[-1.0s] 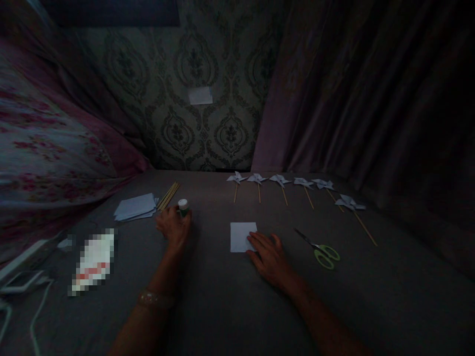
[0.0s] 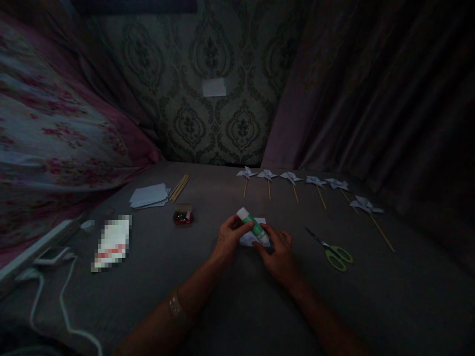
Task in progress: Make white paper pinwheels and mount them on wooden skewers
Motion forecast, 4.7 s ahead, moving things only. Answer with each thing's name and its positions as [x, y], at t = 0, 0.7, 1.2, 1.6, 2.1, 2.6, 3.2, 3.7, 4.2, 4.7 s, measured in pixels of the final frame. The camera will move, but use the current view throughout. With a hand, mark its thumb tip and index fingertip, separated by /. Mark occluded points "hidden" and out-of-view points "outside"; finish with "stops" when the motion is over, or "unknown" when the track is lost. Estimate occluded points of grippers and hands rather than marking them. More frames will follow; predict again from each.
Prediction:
green and white glue stick: [252, 225] [285, 218] [268, 219] [258, 220] stops
left hand: [254, 223]/[250, 219] [237, 221]/[239, 221] [248, 238]/[252, 238] [248, 239]/[252, 238] [247, 238]/[251, 236] stops
right hand: [256, 242]/[259, 226] [291, 218]/[291, 220] [264, 216]/[267, 218] [253, 217]/[258, 220] [251, 222]/[257, 221] [252, 222]/[256, 221] [250, 218]/[257, 219] [250, 221]/[257, 220] stops

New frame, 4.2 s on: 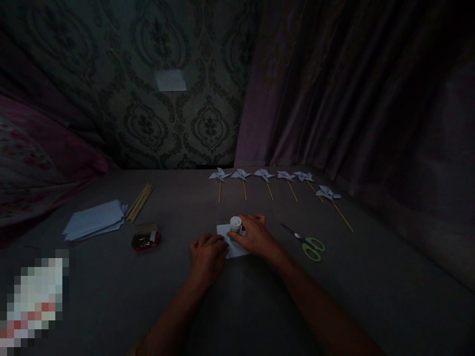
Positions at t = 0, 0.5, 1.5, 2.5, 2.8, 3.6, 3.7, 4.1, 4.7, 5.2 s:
green and white glue stick: [235, 227] [235, 228] [238, 228] [238, 229] [239, 231] [247, 220] [243, 225] [236, 229] stops
right hand: [229, 234]/[234, 229] [229, 234]/[234, 230] [231, 237]/[235, 232] [231, 234]/[237, 230] [233, 238]/[237, 233] [241, 220]/[245, 222] [237, 225]/[242, 225] [230, 234]/[234, 229] stops

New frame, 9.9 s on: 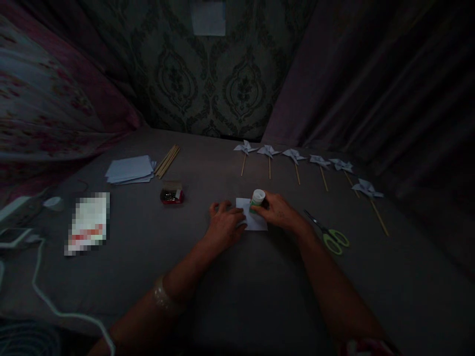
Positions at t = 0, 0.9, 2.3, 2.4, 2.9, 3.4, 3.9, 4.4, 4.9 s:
green and white glue stick: [257, 202] [283, 177] [185, 178] [179, 179] [188, 177] [188, 177] [189, 179] [188, 179] [188, 187]
white paper square with diagonal cuts: [252, 215] [252, 215] [252, 215] [252, 215] [252, 215] [252, 215] [248, 214] [245, 211] [259, 198]
left hand: [245, 225]/[246, 221] [241, 210]/[243, 207] unknown
right hand: [250, 208]/[251, 205] [276, 184]/[277, 175] [271, 205]/[272, 190] [273, 205]/[275, 190] [283, 204]/[281, 197] [266, 211]/[269, 218] [259, 216]/[263, 219] [257, 212]/[260, 214] [268, 201]/[271, 203]

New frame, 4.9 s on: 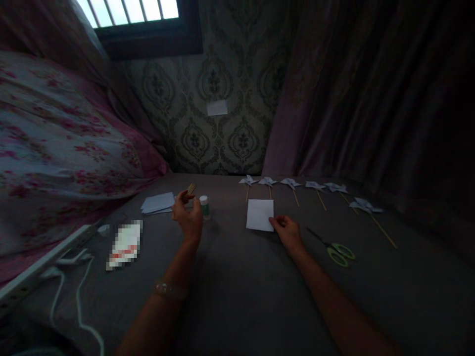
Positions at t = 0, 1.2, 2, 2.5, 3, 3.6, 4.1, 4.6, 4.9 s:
white paper square with diagonal cuts: [260, 215] [248, 223] [247, 220] [248, 220] [251, 222] [253, 224] [253, 225] [251, 225] [249, 225]
left hand: [196, 198]/[189, 191] [249, 221]/[248, 220] [247, 221]/[247, 220] [249, 221]/[250, 220] [252, 223]/[254, 223] [255, 225]/[256, 225] [257, 229]/[256, 226] [251, 229]/[250, 227] [248, 228]/[245, 225]
right hand: [269, 217]/[273, 221] [265, 223]/[269, 221] [252, 242]/[249, 241] [256, 234]/[255, 234] [260, 231]/[260, 233] [262, 230]/[264, 233] [262, 231]/[263, 233] [276, 220]/[274, 217] [272, 227]/[268, 222]

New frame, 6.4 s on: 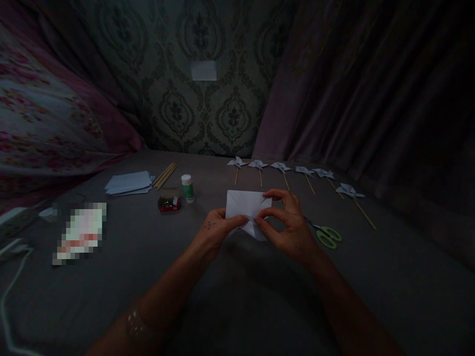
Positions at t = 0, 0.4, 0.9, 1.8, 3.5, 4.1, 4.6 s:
right hand: [258, 219]/[258, 220] [257, 219]/[260, 221] [259, 218]/[262, 222] [260, 220]/[262, 224] [250, 218]/[248, 215] [247, 217]/[246, 214] [269, 203]/[265, 208]

